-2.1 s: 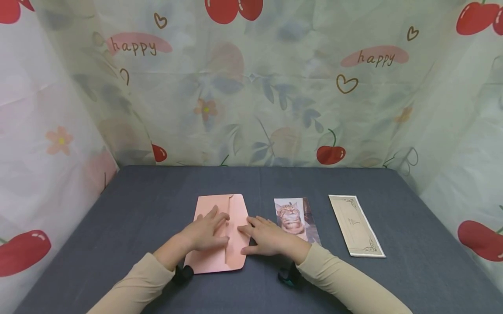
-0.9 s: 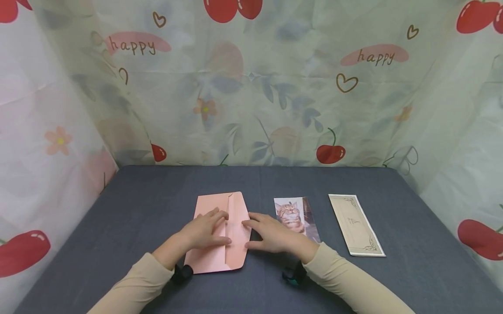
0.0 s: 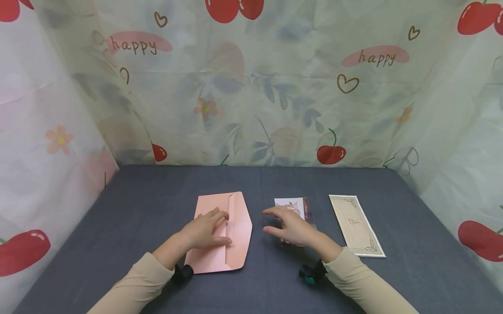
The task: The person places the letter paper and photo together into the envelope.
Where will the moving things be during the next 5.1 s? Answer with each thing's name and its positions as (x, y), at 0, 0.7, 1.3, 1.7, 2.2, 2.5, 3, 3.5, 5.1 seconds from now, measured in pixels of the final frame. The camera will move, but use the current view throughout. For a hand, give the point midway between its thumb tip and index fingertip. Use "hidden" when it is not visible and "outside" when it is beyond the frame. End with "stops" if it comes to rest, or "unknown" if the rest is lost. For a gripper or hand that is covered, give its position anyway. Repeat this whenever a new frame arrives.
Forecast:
right hand: (264, 219) (284, 213) (302, 208) (309, 210) (310, 212) (309, 214) (309, 214) (310, 212) (305, 204)

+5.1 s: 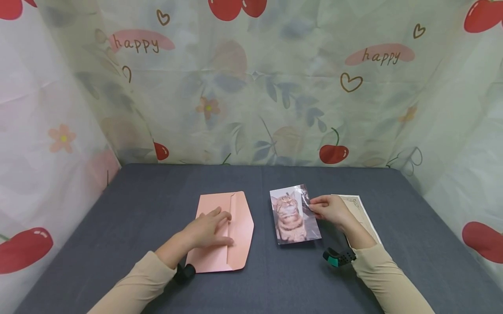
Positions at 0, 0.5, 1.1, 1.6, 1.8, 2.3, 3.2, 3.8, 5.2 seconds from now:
cat photo: (294, 215) (289, 214) (280, 214) (273, 217) (270, 217) (263, 220) (253, 223) (247, 225) (239, 226)
right hand: (307, 204) (302, 202) (294, 203) (286, 205) (284, 205) (277, 207) (268, 210) (262, 212) (250, 213)

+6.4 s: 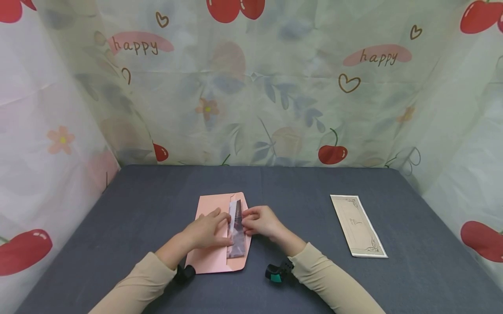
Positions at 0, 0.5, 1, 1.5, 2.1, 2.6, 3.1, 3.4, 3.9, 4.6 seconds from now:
right hand: (242, 217) (240, 218) (238, 218) (235, 219) (234, 220) (232, 221) (231, 221) (231, 220) (236, 220) (252, 217)

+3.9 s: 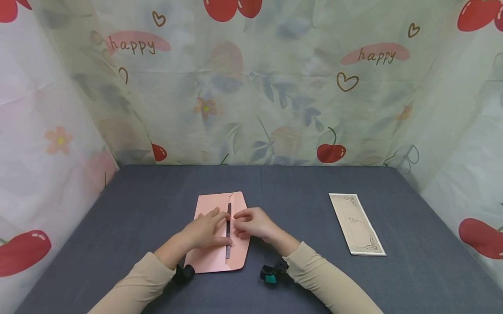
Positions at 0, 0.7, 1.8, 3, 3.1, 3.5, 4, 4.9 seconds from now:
right hand: (235, 219) (251, 216) (310, 200) (360, 206) (360, 208) (357, 211) stops

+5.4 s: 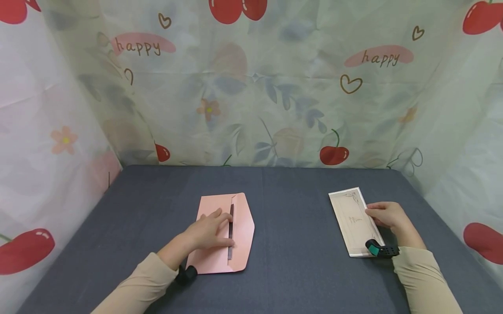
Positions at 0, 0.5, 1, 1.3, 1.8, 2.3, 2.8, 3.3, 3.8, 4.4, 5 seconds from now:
folded cream letter paper: (356, 222) (348, 217) (339, 216) (333, 215) (324, 215) (314, 215) (305, 214) (299, 215) (290, 215) (278, 216) (270, 218)
right hand: (363, 208) (354, 202) (345, 199) (340, 197) (330, 197) (320, 198) (313, 197) (307, 198) (300, 199) (289, 201) (280, 204)

